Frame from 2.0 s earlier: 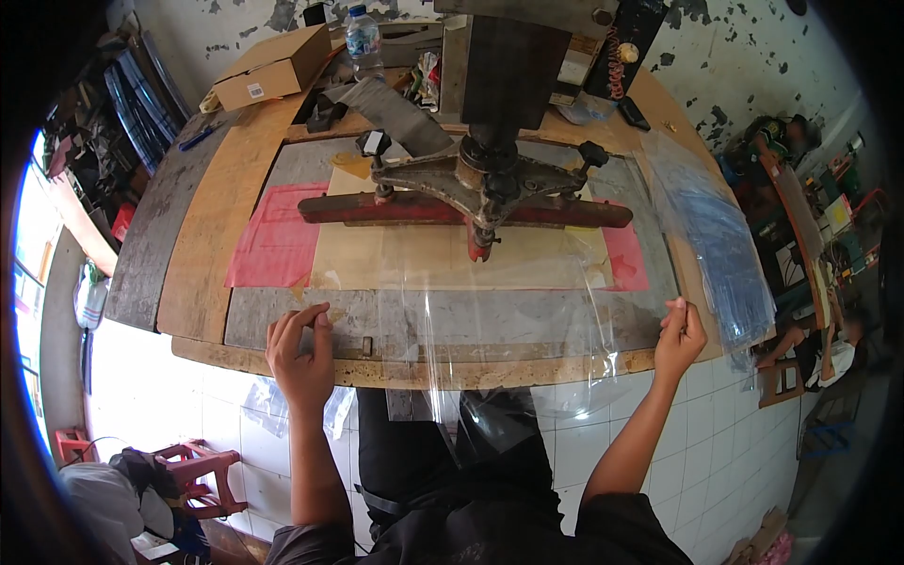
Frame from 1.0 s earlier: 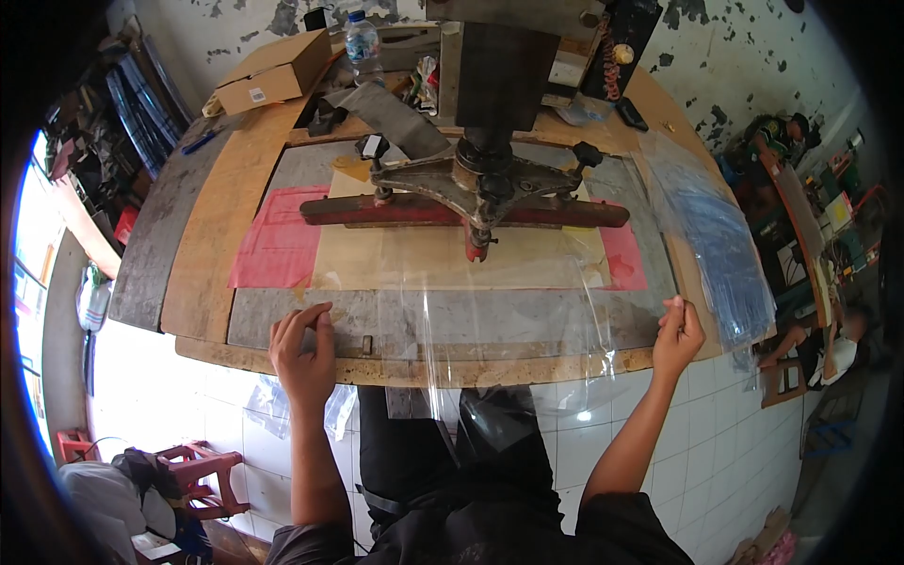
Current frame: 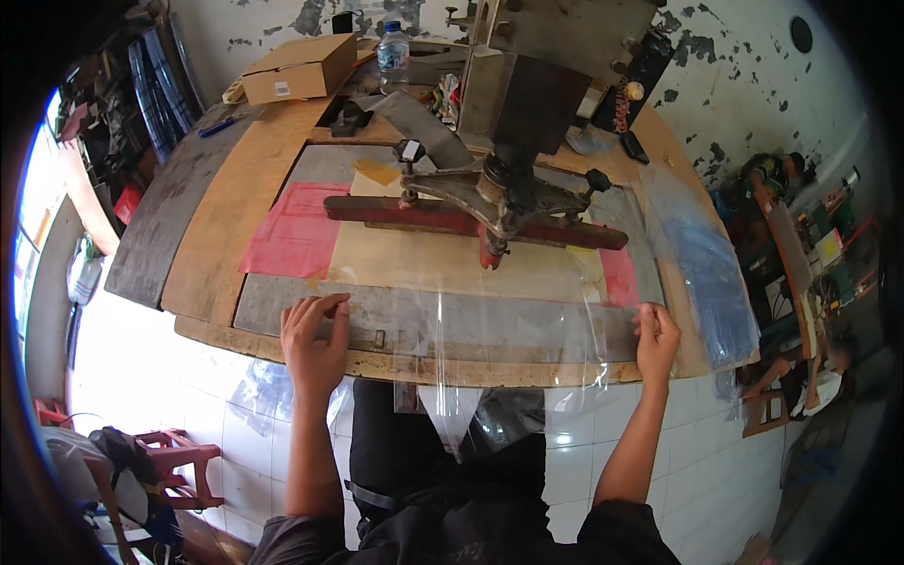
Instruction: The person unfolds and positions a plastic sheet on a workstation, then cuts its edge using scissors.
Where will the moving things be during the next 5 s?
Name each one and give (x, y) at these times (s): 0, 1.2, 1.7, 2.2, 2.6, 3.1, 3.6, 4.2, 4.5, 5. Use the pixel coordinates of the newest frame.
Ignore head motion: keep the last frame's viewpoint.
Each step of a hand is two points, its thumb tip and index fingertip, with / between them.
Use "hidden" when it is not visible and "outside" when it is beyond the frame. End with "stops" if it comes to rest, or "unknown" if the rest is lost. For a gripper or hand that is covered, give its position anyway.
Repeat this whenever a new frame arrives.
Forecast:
clear plastic sheet: (501, 343) (505, 355) (488, 356) (488, 355) (487, 356) (489, 355) (486, 353) (485, 352) (493, 349) (496, 329)
left hand: (342, 308)/(344, 299) (427, 320)/(418, 297) (397, 301)/(393, 319) (395, 300)/(393, 315) (398, 302)/(398, 313) (399, 305)/(398, 315) (396, 302)/(392, 317) (393, 303)/(387, 296) (394, 290)/(388, 257) (406, 262)/(406, 249)
right hand: (645, 306)/(640, 309) (620, 315)/(611, 315) (607, 311)/(599, 320) (612, 313)/(598, 322) (616, 314)/(603, 322) (617, 317)/(604, 322) (615, 318)/(604, 321) (600, 318)/(606, 313) (595, 295)/(593, 289) (584, 269)/(579, 264)

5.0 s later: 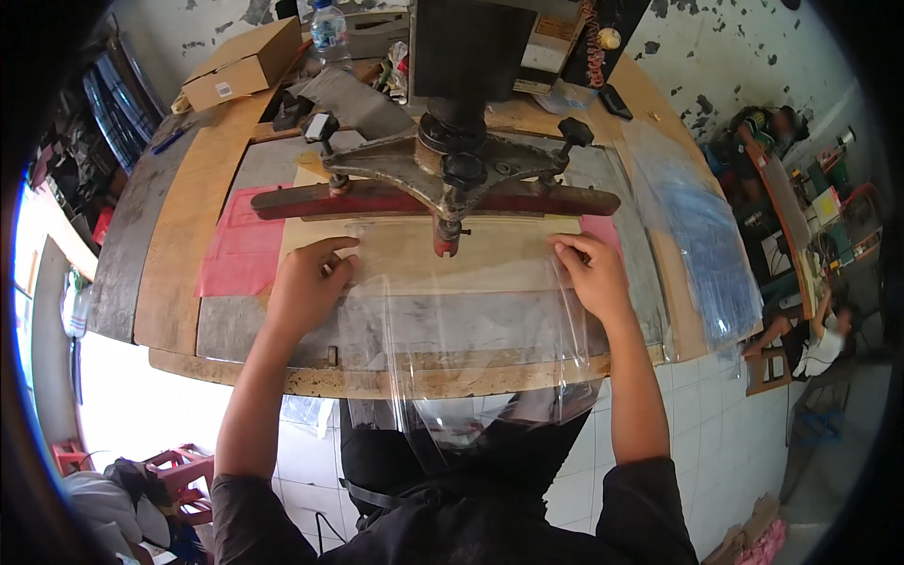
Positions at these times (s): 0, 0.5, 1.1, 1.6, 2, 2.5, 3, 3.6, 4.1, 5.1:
clear plastic sheet: (466, 322) (466, 318) (462, 323) (462, 322) (463, 326) (456, 345) (454, 345) (457, 348) (459, 354) (452, 376)
left hand: (350, 263)/(351, 246) (349, 262)/(353, 245) (347, 262)/(349, 243) (348, 262)/(348, 243) (349, 270)/(348, 252) (345, 305)/(340, 282) (344, 306)/(340, 280) (342, 310)/(338, 284) (340, 315)/(338, 291) (344, 325)/(350, 327)
right hand: (562, 248)/(556, 241) (561, 243)/(554, 238) (559, 242)/(551, 237) (559, 240)/(552, 236) (571, 254)/(561, 250) (579, 299)/(569, 281) unknown

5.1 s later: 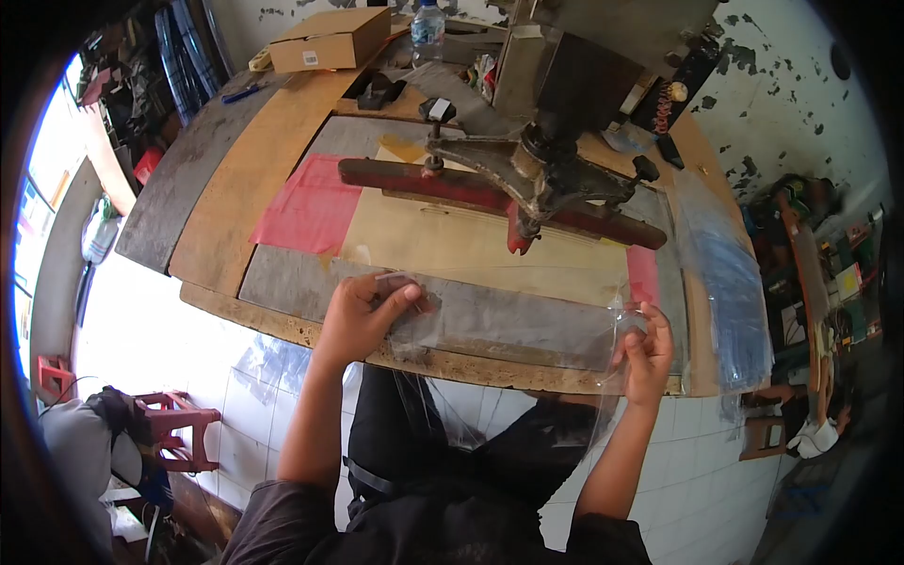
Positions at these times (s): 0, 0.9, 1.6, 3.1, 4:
clear plastic sheet: (506, 360) (508, 344) (507, 346) (508, 344) (495, 340)
left hand: (417, 292)/(418, 297) (438, 272)/(440, 285) (439, 277)/(437, 278) (432, 270)/(434, 291) (384, 249)/(425, 278)

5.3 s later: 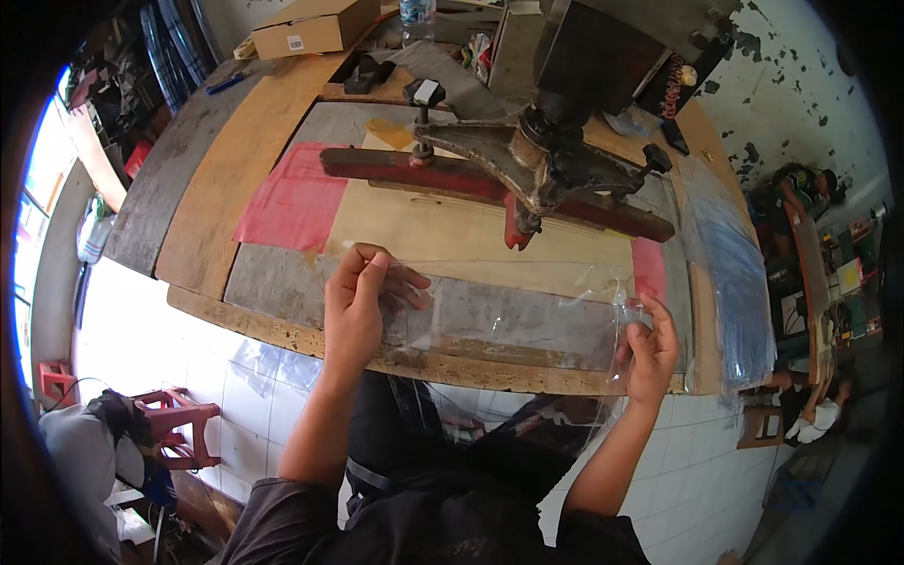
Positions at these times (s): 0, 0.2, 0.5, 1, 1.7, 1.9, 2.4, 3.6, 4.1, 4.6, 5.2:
clear plastic sheet: (501, 346) (501, 349) (503, 351) (507, 352) (501, 350) (501, 352) (515, 351) (513, 326) (513, 333) (515, 351) (518, 375)
scissors with black and yellow handles: hidden hidden hidden hidden hidden hidden hidden hidden (452, 51) outside (429, 315)
left hand: (378, 253)/(400, 266) (377, 255)/(389, 267) (377, 255)/(387, 270) (374, 254)/(398, 261) (385, 258)/(396, 274) (385, 256)/(395, 276) (397, 266)/(396, 260) (455, 79)/(454, 86) (460, 50)/(450, 49) outside (394, 403)/(376, 386)

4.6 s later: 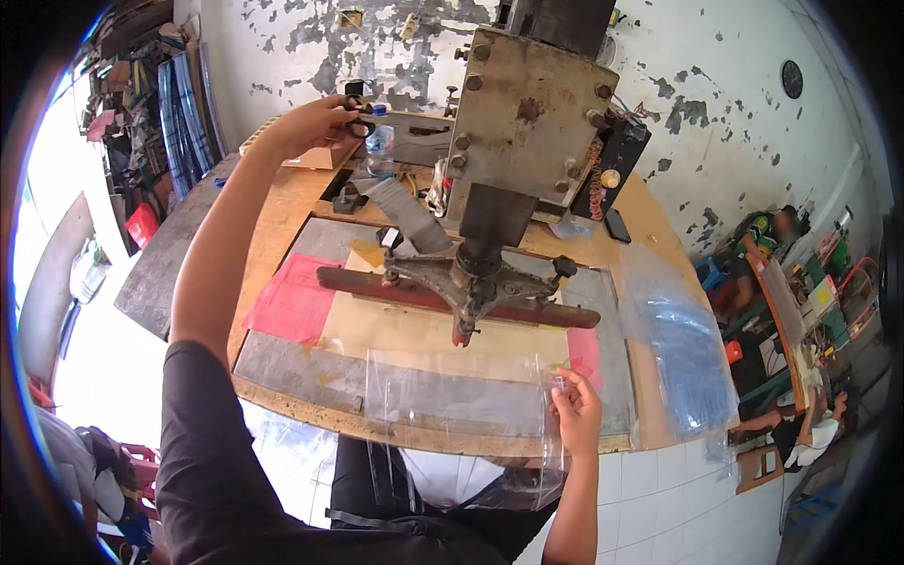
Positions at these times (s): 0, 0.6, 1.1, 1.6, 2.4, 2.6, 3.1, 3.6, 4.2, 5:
clear plastic sheet: (463, 421) (468, 440) (460, 435) (460, 435) (255, 372) (193, 359) (352, 403) (355, 407) (366, 406) (369, 404)
scissors with black and yellow handles: (387, 120) (392, 386) (489, 429) (507, 434) (538, 490) (494, 477) (513, 474) (492, 467) (471, 508) (467, 507)
left hand: (354, 114)/(359, 110) (369, 447)/(357, 432) (454, 483)/(467, 479) (443, 473)/(465, 462) (106, 436)/(107, 409) unknown
right hand: (554, 392)/(559, 374) (555, 396)/(556, 383) (481, 471)/(477, 459) (488, 461)/(482, 446) (500, 523)/(502, 496) (469, 518)/(468, 496) (470, 501)/(479, 483) (455, 494)/(474, 481) (457, 549)/(460, 523) (453, 542)/(457, 522)

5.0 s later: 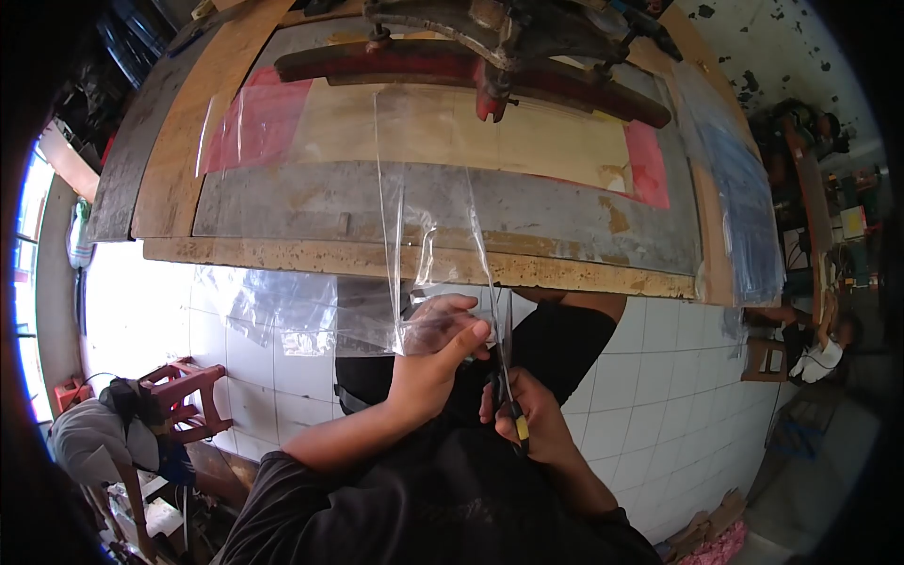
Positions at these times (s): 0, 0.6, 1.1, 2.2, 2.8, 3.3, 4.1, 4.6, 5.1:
left hand: (481, 327)/(471, 304) (481, 329)/(471, 305) (483, 330)/(471, 304) (485, 330)/(473, 288) (483, 332)/(469, 284) (488, 346)/(469, 287) stops
right hand: (489, 428)/(491, 390) (476, 423)/(494, 380) (475, 421)/(494, 383) (484, 416)/(500, 397) (491, 422)/(502, 399) (484, 411)/(498, 390) stops

